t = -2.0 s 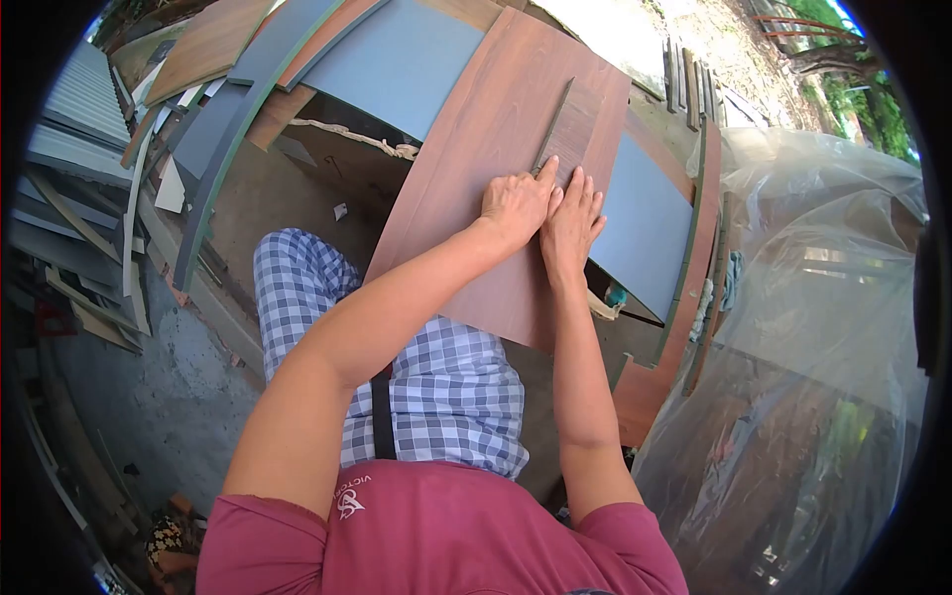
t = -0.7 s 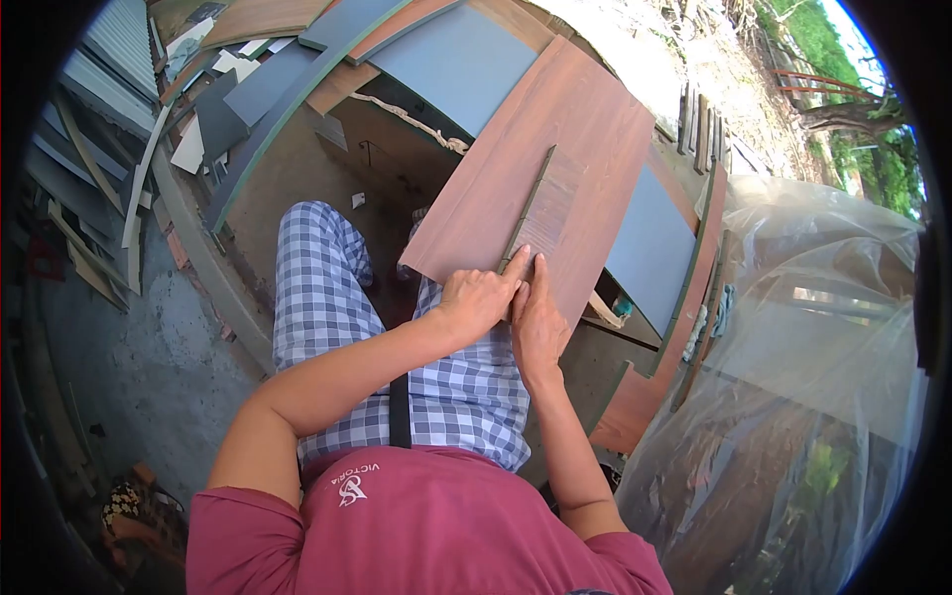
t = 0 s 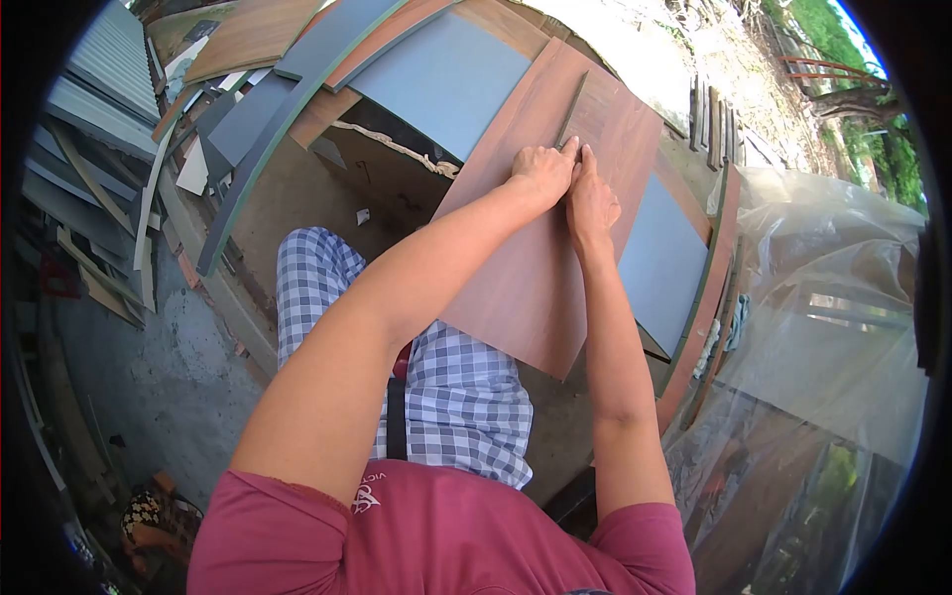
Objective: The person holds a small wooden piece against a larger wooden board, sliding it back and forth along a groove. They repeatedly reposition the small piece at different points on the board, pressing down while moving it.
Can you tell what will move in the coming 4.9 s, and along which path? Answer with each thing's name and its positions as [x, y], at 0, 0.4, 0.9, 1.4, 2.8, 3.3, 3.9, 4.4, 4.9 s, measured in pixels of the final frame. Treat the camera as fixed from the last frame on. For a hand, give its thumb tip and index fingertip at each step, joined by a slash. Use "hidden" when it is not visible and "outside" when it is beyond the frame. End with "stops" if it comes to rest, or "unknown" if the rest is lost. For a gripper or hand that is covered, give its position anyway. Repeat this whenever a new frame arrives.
small dark wooden strip: [586, 119] [598, 101] [569, 143] [482, 232] [567, 85] [508, 171] [447, 198] [552, 93] [573, 90]
left hand: [574, 165]/[574, 139] [586, 134]/[588, 114] [550, 188]/[554, 157] [453, 291]/[463, 252] [551, 129]/[555, 99] [491, 224]/[496, 184] [433, 250]/[436, 211] [542, 136]/[541, 107] [560, 131]/[558, 106]
right hand: [576, 166]/[588, 151] [591, 140]/[603, 125] [552, 194]/[574, 173] [461, 293]/[491, 265] [556, 123]/[577, 106] [497, 224]/[524, 198] [442, 254]/[464, 220] [545, 133]/[563, 118] [562, 128]/[582, 114]

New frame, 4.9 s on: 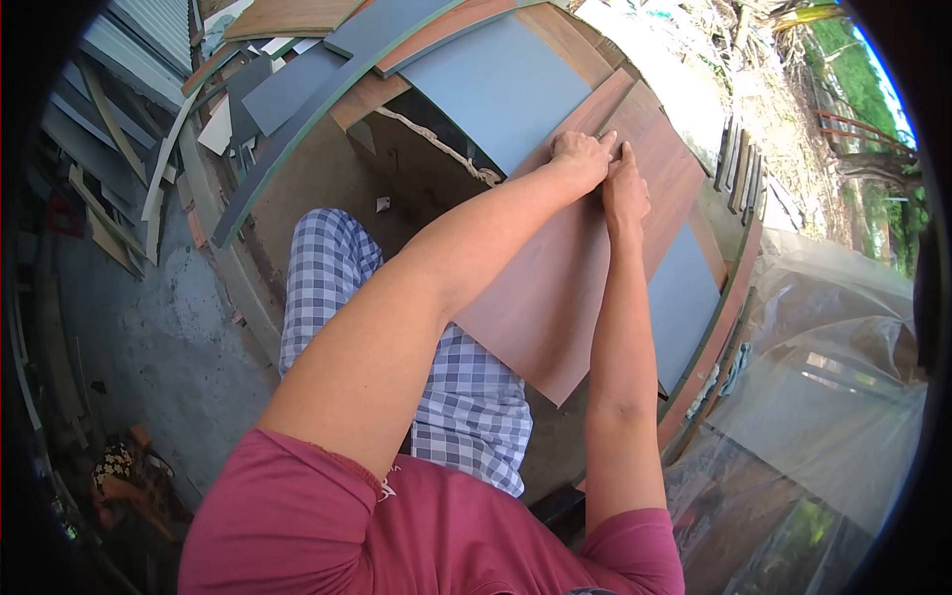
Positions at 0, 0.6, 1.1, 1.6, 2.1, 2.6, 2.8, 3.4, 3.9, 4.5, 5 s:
small dark wooden strip: [626, 122] [543, 262] [506, 246] [576, 180] [639, 133] [633, 152] [623, 182] [545, 293] [602, 219] [662, 163] [643, 187]
left hand: [607, 160]/[608, 134] [518, 316]/[525, 271] [481, 307]/[488, 259] [559, 231]/[563, 193] [629, 168]/[625, 142] [619, 185]/[618, 159] [603, 226]/[604, 192] [505, 350]/[518, 305] [572, 269]/[580, 231] [642, 198]/[644, 171] [623, 227]/[626, 194]
right hand: [610, 158]/[630, 146] [521, 314]/[550, 289] [487, 305]/[518, 275] [564, 229]/[586, 208] [626, 162]/[645, 151] [619, 181]/[641, 169] [607, 221]/[629, 205] [522, 349]/[552, 320] [582, 267]/[604, 245] [647, 197]/[664, 184] [625, 222]/[648, 206]

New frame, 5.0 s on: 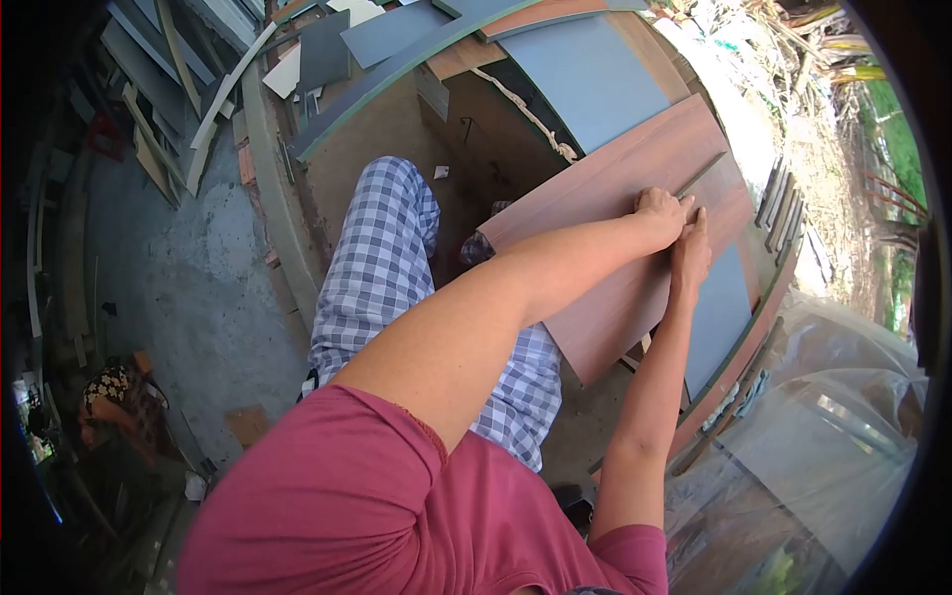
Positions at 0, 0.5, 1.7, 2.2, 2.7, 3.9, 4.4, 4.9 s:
small dark wooden strip: [704, 192] [659, 269] [693, 229] [735, 195] [732, 213] [680, 281] [738, 249] [752, 234]
left hand: [681, 224]/[687, 196] [621, 310]/[640, 272] [659, 265]/[672, 235] [712, 218]/[717, 198] [706, 239]/[712, 216] [630, 314]/[649, 285] [706, 266]/[717, 245] [724, 249]/[732, 230]
right hand: [684, 220]/[705, 211] [632, 308]/[661, 292] [669, 265]/[687, 254] [719, 221]/[731, 214] [712, 242]/[728, 233] [647, 318]/[670, 304] [713, 273]/[731, 263] [732, 256]/[743, 247]

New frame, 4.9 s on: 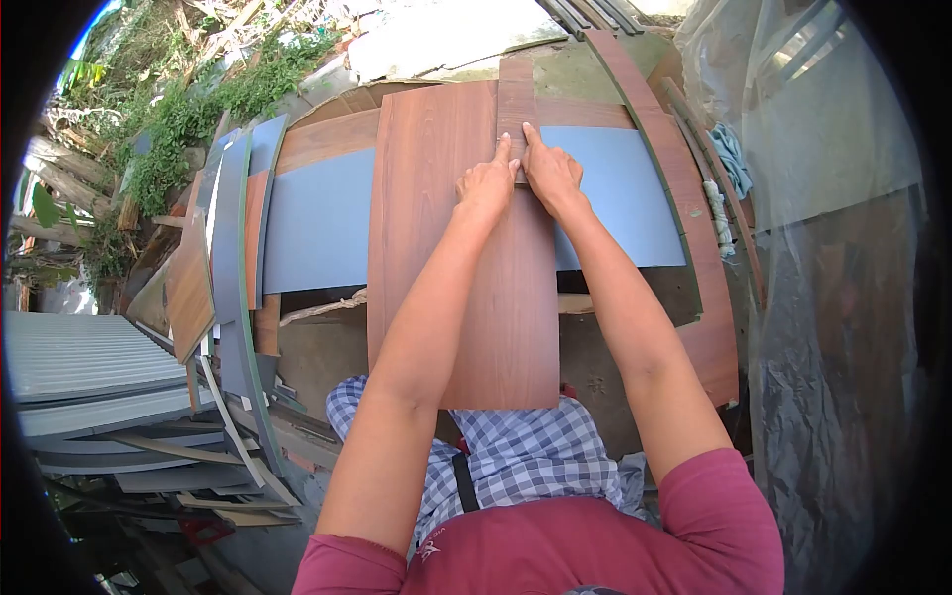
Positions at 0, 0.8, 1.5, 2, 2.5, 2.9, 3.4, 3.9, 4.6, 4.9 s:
small dark wooden strip: [516, 113] [496, 322] [480, 186] [472, 118] [463, 171] [439, 309] [394, 309] [417, 166] [422, 134] [412, 196]
left hand: [517, 163]/[505, 138] [493, 401]/[481, 359] [481, 251]/[469, 217] [478, 168]/[467, 143] [473, 230]/[454, 192] [457, 368]/[435, 332] [413, 370]/[396, 335] [428, 219]/[417, 192] [428, 177]/[420, 154] [423, 249]/[411, 220]
right hand: [531, 152]/[532, 127] [513, 381]/[516, 342] [496, 236]/[500, 200] [486, 156]/[491, 129] [482, 200]/[485, 165] [461, 354]/[466, 312] [416, 354]/[422, 313] [431, 201]/[441, 174] [435, 160]/[444, 134] [425, 232]/[437, 198]

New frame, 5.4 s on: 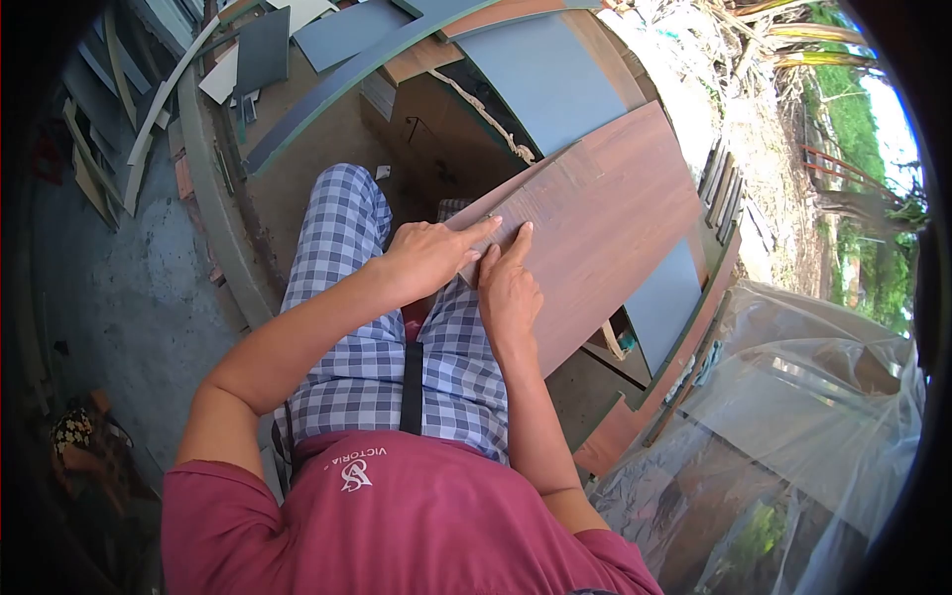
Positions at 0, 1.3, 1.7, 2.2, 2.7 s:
small dark wooden strip: [527, 210] [671, 137] [669, 186] [589, 260] [599, 222]
left hand: [476, 257]/[492, 220] [650, 151]/[654, 136] [636, 208]/[644, 187] [538, 303]/[557, 269] [551, 262]/[568, 229]
right hand: [497, 249]/[533, 232] [660, 149]/[672, 150] [651, 202]/[666, 200] [559, 292]/[590, 282] [571, 251]/[601, 242]

